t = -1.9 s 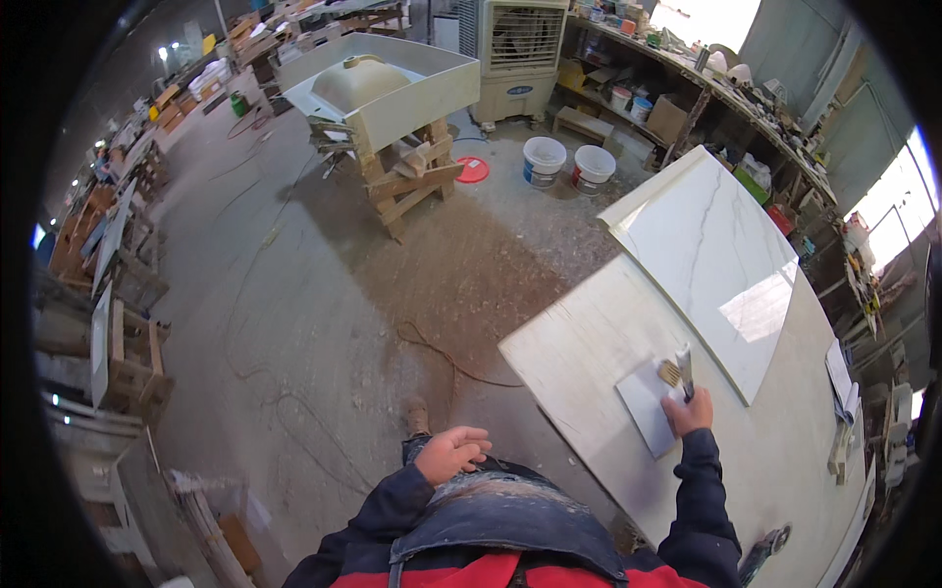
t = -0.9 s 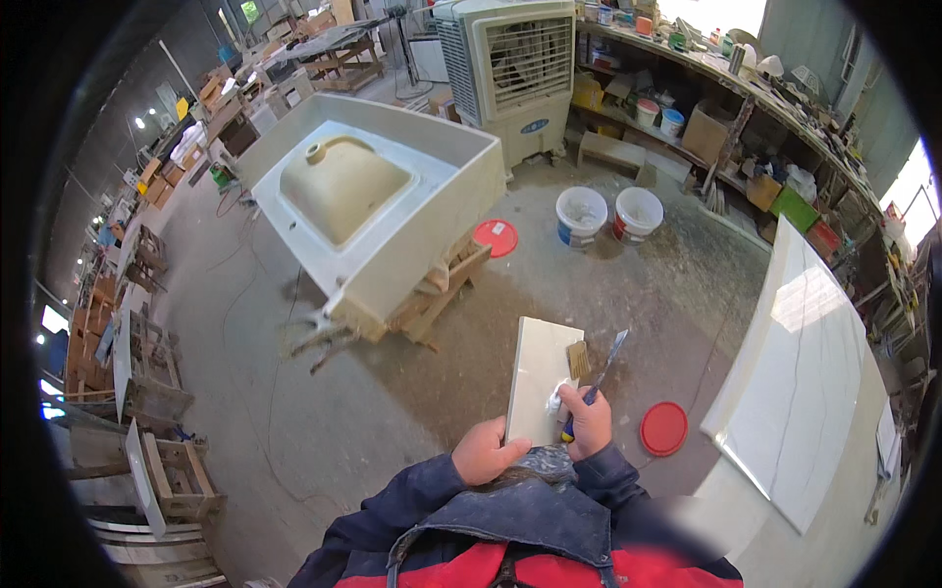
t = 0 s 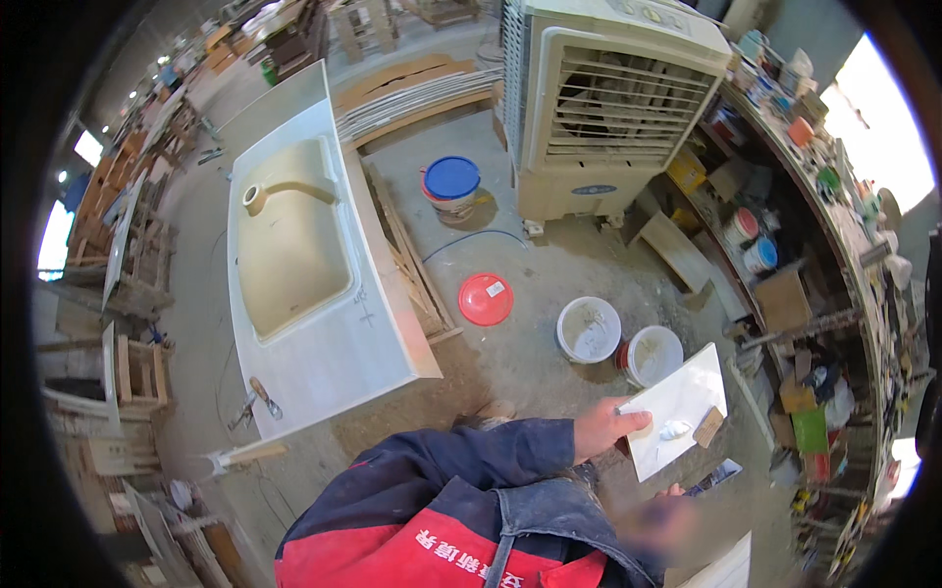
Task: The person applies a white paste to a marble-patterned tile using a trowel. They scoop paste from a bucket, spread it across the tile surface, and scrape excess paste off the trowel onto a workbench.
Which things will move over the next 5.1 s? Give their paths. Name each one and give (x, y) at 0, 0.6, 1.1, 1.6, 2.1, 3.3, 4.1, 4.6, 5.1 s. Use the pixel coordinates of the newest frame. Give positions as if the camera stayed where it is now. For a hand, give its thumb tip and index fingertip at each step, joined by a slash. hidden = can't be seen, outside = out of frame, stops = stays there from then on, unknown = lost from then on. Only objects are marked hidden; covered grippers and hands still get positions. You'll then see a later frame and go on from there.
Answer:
small white marble tile: (676, 413) (796, 326) (849, 423) (852, 475) (848, 525) (837, 543) stops
narrow putty knife with blue and yellow handle: (702, 487) (780, 462) (827, 474) (832, 521) (813, 561) (828, 555) (818, 563) hidden hidden
small brown cardboard scrap: (708, 426) (811, 327) (850, 445) hidden hidden hidden hidden hidden hidden
left hand: (649, 417)/(660, 410) (787, 317)/(787, 317) (855, 398)/(846, 415) (865, 455)/(854, 462) (855, 514)/(846, 520) (834, 548)/(834, 545) (824, 554)/(822, 553) (830, 552)/(829, 549) (830, 553)/(829, 550)
right hand: (676, 487)/(673, 494) (777, 476)/(777, 463) (825, 483)/(824, 477) (832, 523)/(829, 521) (813, 563)/(812, 558) (822, 576)/(822, 575) (833, 560)/(832, 559) (843, 558)/(844, 552) (846, 556)/(851, 549)

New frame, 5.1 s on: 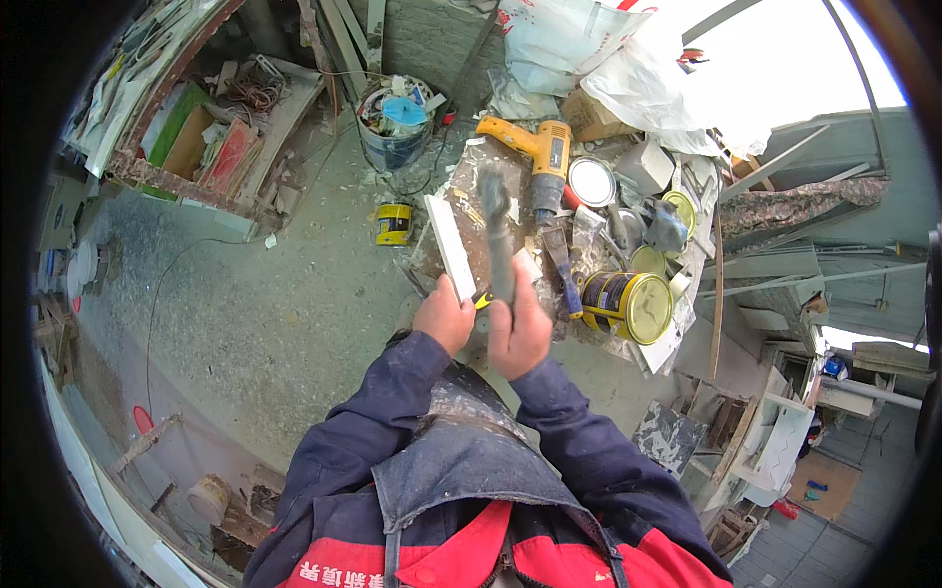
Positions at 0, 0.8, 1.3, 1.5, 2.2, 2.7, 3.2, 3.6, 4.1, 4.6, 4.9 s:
small white marble tile: (450, 248) (456, 250) (459, 250) (459, 253) (440, 262) (436, 260) (433, 257) (434, 258) (437, 257) (429, 253) (427, 246)
wide metal scraper with gray handle: (497, 232) (478, 251) (501, 240) (504, 233) (482, 308) (480, 300) (456, 242) (455, 255) (469, 286) (440, 228) (431, 220)
left hand: (468, 299)/(451, 288) (472, 291)/(456, 283) (477, 301)/(460, 292) (474, 301)/(458, 291) (449, 317)/(449, 316) (452, 310)/(451, 316) (455, 307)/(454, 312) (456, 311)/(454, 319) (458, 308)/(457, 314) (457, 303)/(455, 311) (458, 295)/(457, 307)
right hand: (496, 302)/(519, 258) (491, 292)/(501, 257) (495, 301)/(504, 269) (508, 294)/(520, 260) (498, 361)/(495, 327) (496, 348)/(492, 313) (472, 288)/(470, 256) (481, 292)/(472, 262) (496, 322)/(482, 288) (461, 265)/(456, 237) (449, 255)/(438, 224)

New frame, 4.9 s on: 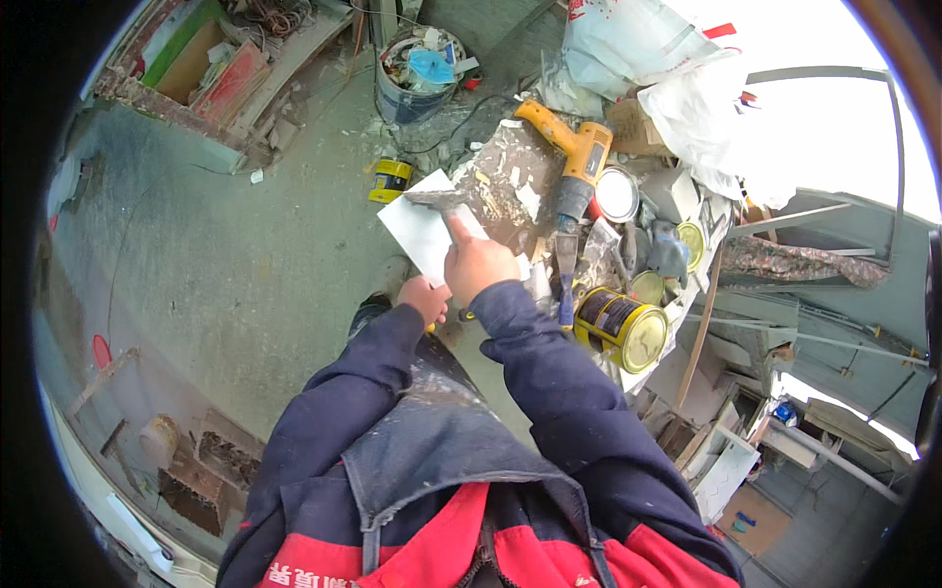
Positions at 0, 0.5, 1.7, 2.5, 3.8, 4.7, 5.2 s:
small white marble tile: (428, 228) (435, 239) (434, 241) (428, 242) (430, 242) (443, 268) (408, 249)
narrow putty knife with blue and yellow handle: (430, 325) (430, 334) (426, 336) (422, 335) (418, 333) (382, 350) (342, 240)
wide metal scraper with gray handle: (447, 210) (462, 277) (475, 240) (461, 206) (483, 281) (571, 310) (559, 303)
left hand: (452, 287)/(447, 298) (452, 294)/(448, 304) (450, 301)/(443, 308) (446, 302)/(439, 312) (442, 302)/(437, 307) (421, 280)/(420, 285) (392, 256)/(379, 257)
right hand: (456, 249)/(451, 213) (481, 320)/(473, 279) (486, 290)/(489, 252) (467, 259)/(471, 222) (481, 336)/(492, 295) (596, 358)/(583, 318) (563, 343)/(564, 313)

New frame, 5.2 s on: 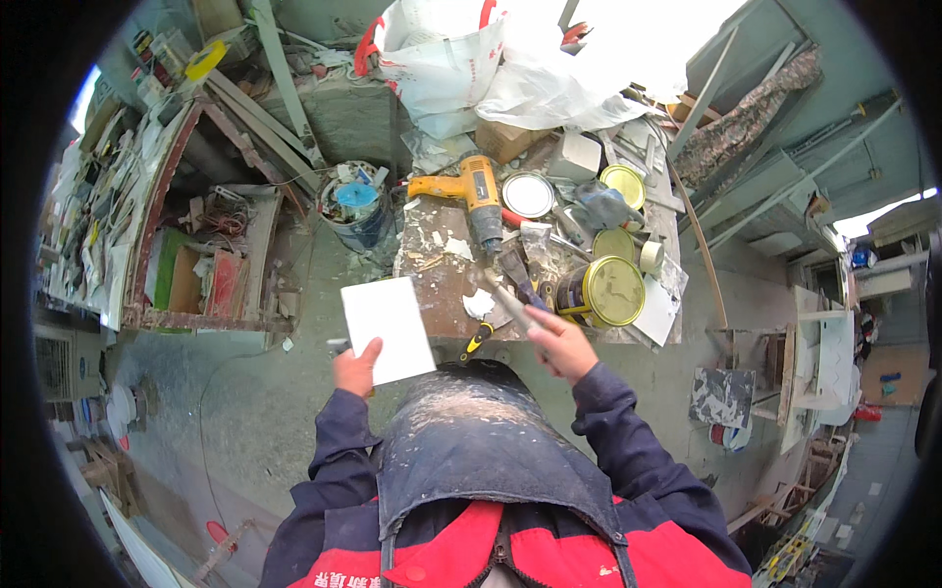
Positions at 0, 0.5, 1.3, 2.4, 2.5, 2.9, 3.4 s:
small white marble tile: (387, 329) (388, 334) (414, 320) stops
narrow putty knife with blue and yellow handle: (341, 347) (343, 347) (361, 330) (319, 362) (336, 382) (374, 381) (425, 448)
wide metal scraper with gray handle: (511, 303) (539, 312) (512, 300) (448, 284) (427, 279) (412, 321) (494, 355)
yellow and black utility knife: (478, 340) (541, 347) hidden hidden hidden hidden hidden
left hand: (378, 340)/(377, 346) (379, 344)/(374, 349) (404, 327)/(398, 338) (333, 389)/(303, 363) (347, 397)/(338, 365) (370, 383)/(401, 389) (432, 453)/(456, 455)
right hand: (530, 332)/(526, 309) (549, 331)/(549, 319) (522, 336)/(527, 319) (469, 299)/(454, 274) (469, 316)/(449, 292) (474, 342)/(440, 313) (537, 380)/(507, 348)

